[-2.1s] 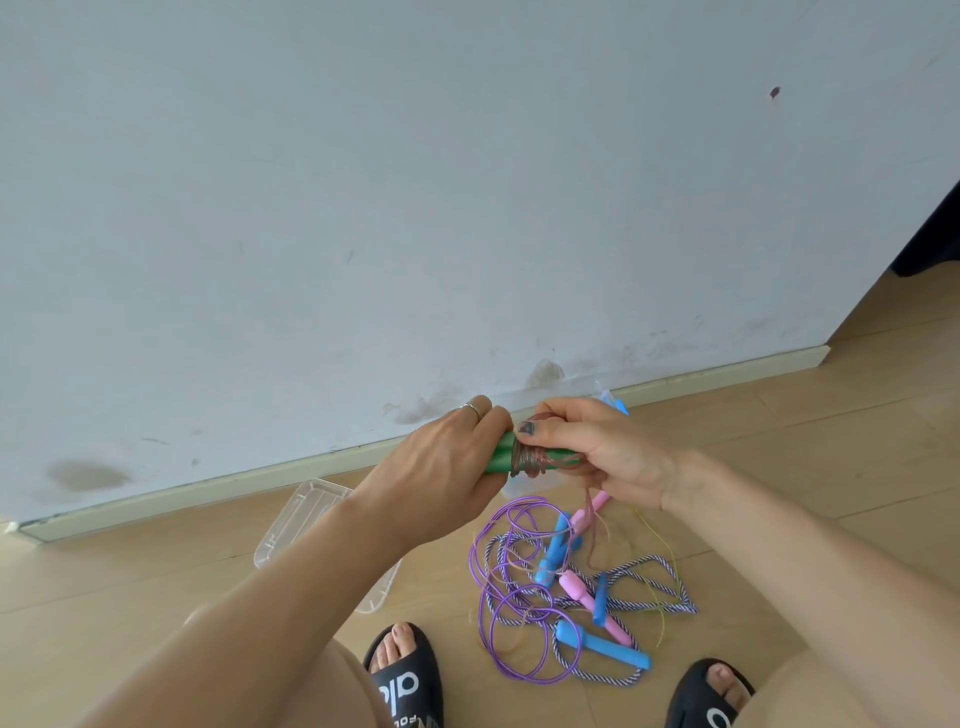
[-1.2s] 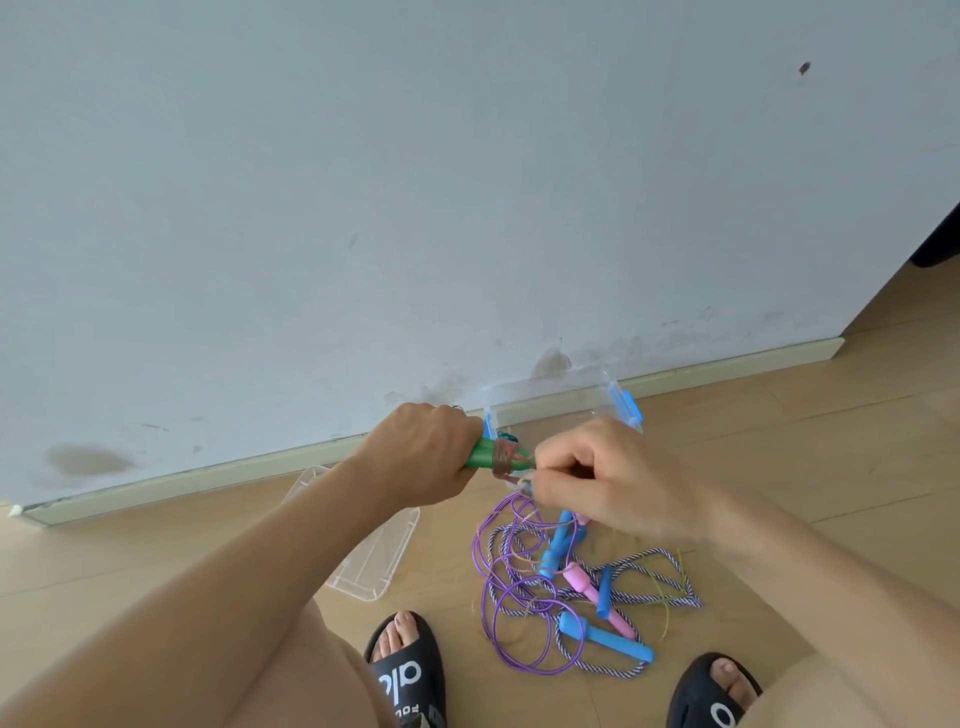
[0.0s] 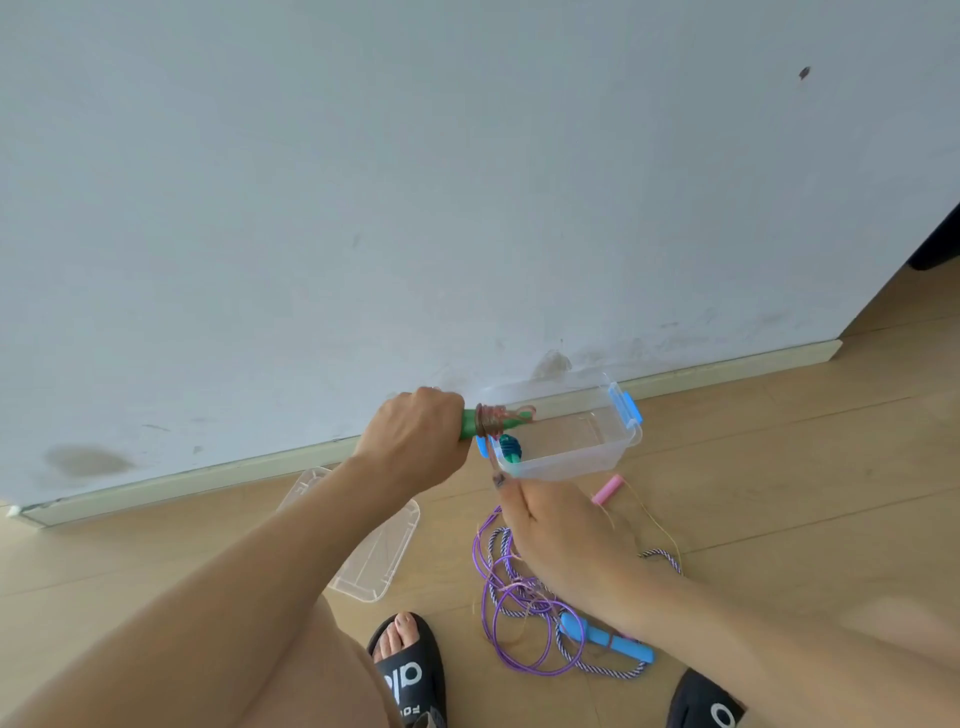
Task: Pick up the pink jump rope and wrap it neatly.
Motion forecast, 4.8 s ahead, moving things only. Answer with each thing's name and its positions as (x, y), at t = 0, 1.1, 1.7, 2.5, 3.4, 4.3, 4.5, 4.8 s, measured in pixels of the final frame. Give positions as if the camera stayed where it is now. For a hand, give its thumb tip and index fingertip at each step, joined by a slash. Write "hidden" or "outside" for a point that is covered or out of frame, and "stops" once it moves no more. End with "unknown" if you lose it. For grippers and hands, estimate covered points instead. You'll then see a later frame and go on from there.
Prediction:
pink jump rope with green handles: (489, 420) (561, 473) (500, 416) (571, 489) (575, 501) (488, 393) (511, 431) (563, 482)
left hand: (455, 417)/(444, 425) (496, 482)/(496, 467) (463, 407)/(453, 411) (531, 476)/(522, 473) (559, 496)/(532, 493) (464, 402)/(465, 413) (478, 434)/(478, 445) (516, 463)/(520, 459)
right hand: (498, 467)/(528, 522) (534, 399)/(582, 420) (518, 487)/(532, 538) (540, 347)/(595, 385) (509, 348)/(563, 393) (518, 450)/(560, 506) (509, 443)/(565, 480) (526, 401)/(593, 425)

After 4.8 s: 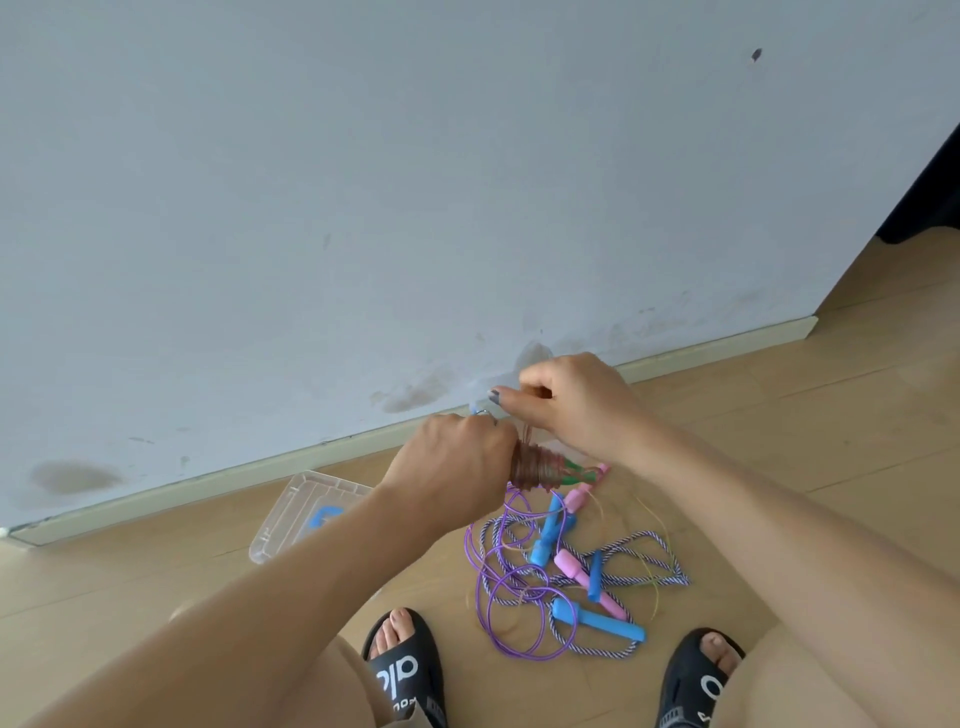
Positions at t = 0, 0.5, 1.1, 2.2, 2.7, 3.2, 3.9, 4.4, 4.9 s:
pink jump rope with green handles: (535, 465) (470, 395) (517, 449) (517, 444) (508, 442) (534, 440) (500, 387) (507, 384) (507, 378)
left hand: (490, 449)/(494, 445) (444, 410)/(441, 425) (490, 451)/(485, 448) (495, 452)/(483, 455) (479, 442)/(470, 425) (552, 475)/(536, 412) (489, 360)/(491, 394) (507, 372)/(500, 399) (515, 374)/(505, 394)
right hand: (496, 388)/(561, 408) (494, 445)/(540, 495) (500, 394)/(549, 429) (502, 391)/(544, 423) (507, 392)/(521, 459) (515, 422)/(526, 451) (524, 409)/(520, 410) (538, 361)/(542, 378) (541, 366)/(534, 360)

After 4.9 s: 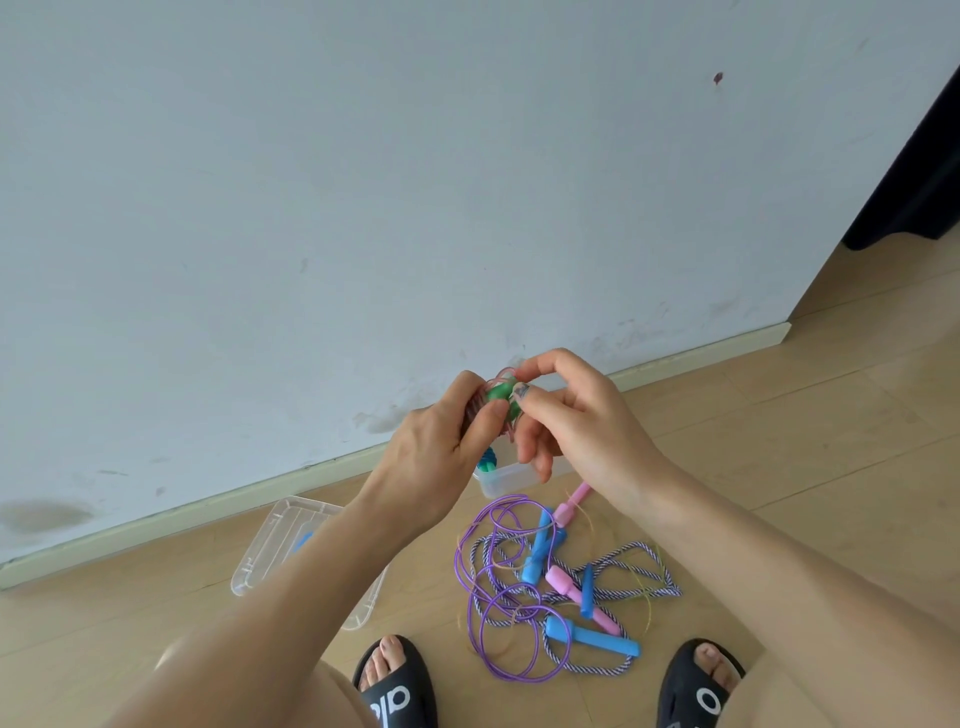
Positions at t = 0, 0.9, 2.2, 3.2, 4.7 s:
left hand: (497, 397)/(488, 418) (496, 392)/(473, 422) (513, 398)/(481, 433) (533, 413)/(481, 407) (528, 437)/(508, 403)
right hand: (523, 389)/(515, 383) (510, 397)/(518, 393) (522, 396)/(526, 395) (535, 379)/(548, 366) (503, 396)/(505, 397)

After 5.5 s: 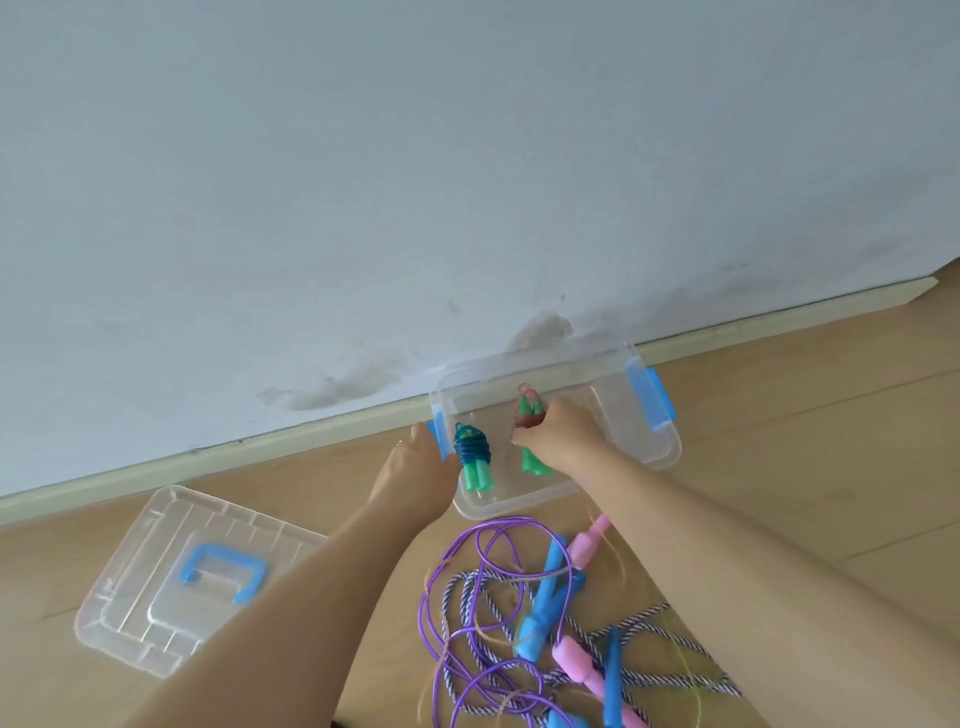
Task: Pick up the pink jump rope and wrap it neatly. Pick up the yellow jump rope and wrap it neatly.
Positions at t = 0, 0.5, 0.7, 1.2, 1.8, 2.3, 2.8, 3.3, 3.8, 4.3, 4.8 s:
pink jump rope with green handles: (531, 428) (507, 449) stops
yellow jump rope with blue handles: (614, 657) (614, 657) (614, 657) (614, 657) (520, 586) (690, 619) outside (846, 715) outside (724, 636) (616, 641)
left hand: (448, 451)/(432, 450) (456, 442)/(432, 447) (455, 469)/(436, 477) (467, 626)/(488, 592) (510, 582)/(496, 606) (636, 689)/outside outside outside unknown
right hand: (511, 433)/(532, 430) (508, 443)/(520, 435) (555, 423)/(566, 413) (530, 631)/(520, 602) (532, 607)/(565, 626) outside outside unknown

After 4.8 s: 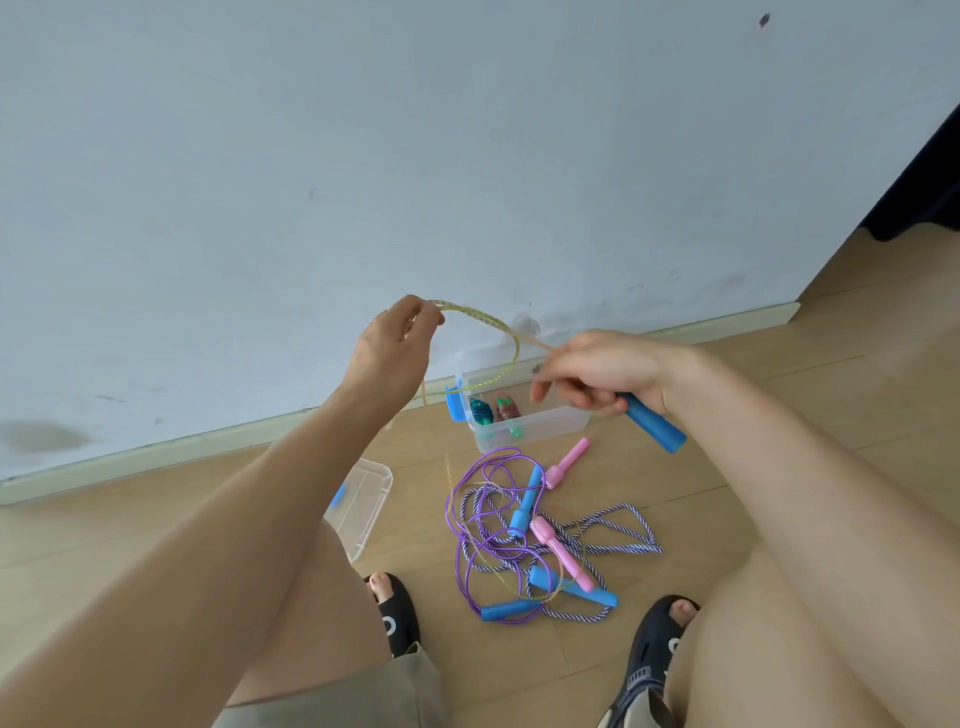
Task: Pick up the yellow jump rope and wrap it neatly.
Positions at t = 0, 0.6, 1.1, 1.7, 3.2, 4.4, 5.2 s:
yellow jump rope with blue handles: (511, 335) (504, 384) (516, 335) (504, 357) (494, 400) (505, 400) (514, 408)
left hand: (431, 307)/(447, 326) (458, 328)/(448, 332) (453, 338)/(461, 362) (474, 323)/(495, 332) (496, 433)/(504, 417) (494, 389)/(504, 369) (471, 395)/(481, 361)
right hand: (543, 379)/(539, 404) (539, 361)/(529, 369) (551, 309)/(545, 327) (479, 397)/(517, 387) (496, 391)/(519, 407) (494, 358)/(517, 393) (483, 365)/(501, 400)

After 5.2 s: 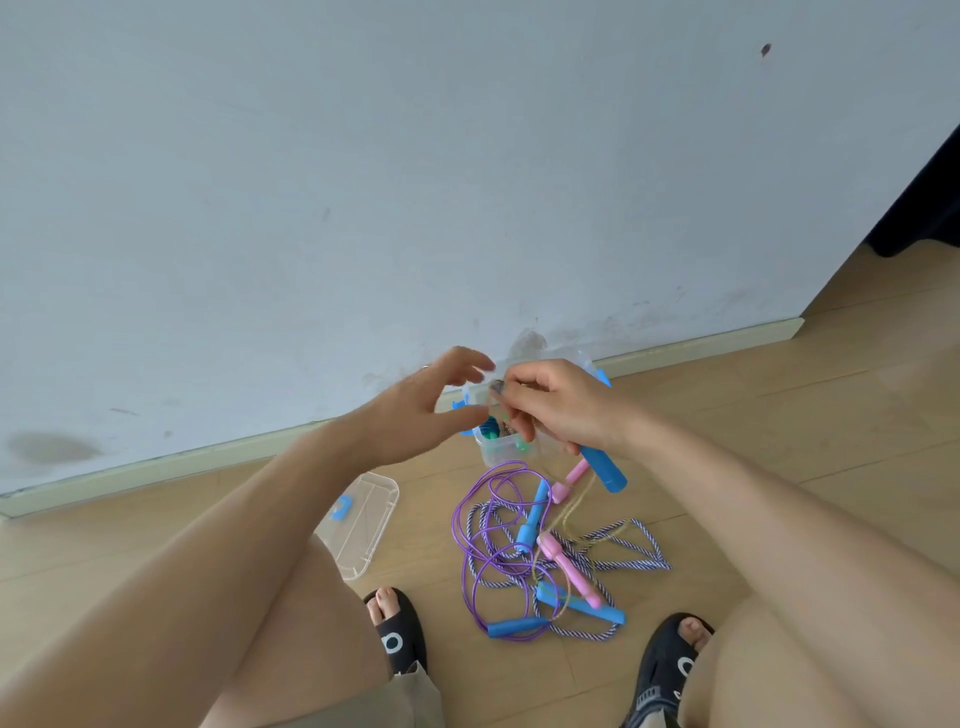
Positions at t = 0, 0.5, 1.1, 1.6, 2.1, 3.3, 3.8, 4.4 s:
yellow jump rope with blue handles: (525, 425) (501, 407) (501, 395) (508, 409) (523, 424) (505, 411) (515, 395) (522, 397)
left hand: (484, 412)/(493, 379) (428, 407)/(422, 380) (443, 363)/(445, 385) (502, 390)/(496, 409) (498, 396)/(503, 394) (502, 385)/(503, 390) (414, 342)/(412, 351) (423, 356)/(419, 365)
right hand: (495, 383)/(514, 417) (514, 382)/(532, 415) (502, 386)/(520, 417) (498, 375)/(509, 415) (504, 374)/(515, 409) (508, 374)/(519, 410) (514, 380)/(526, 413) (522, 377)/(534, 411)

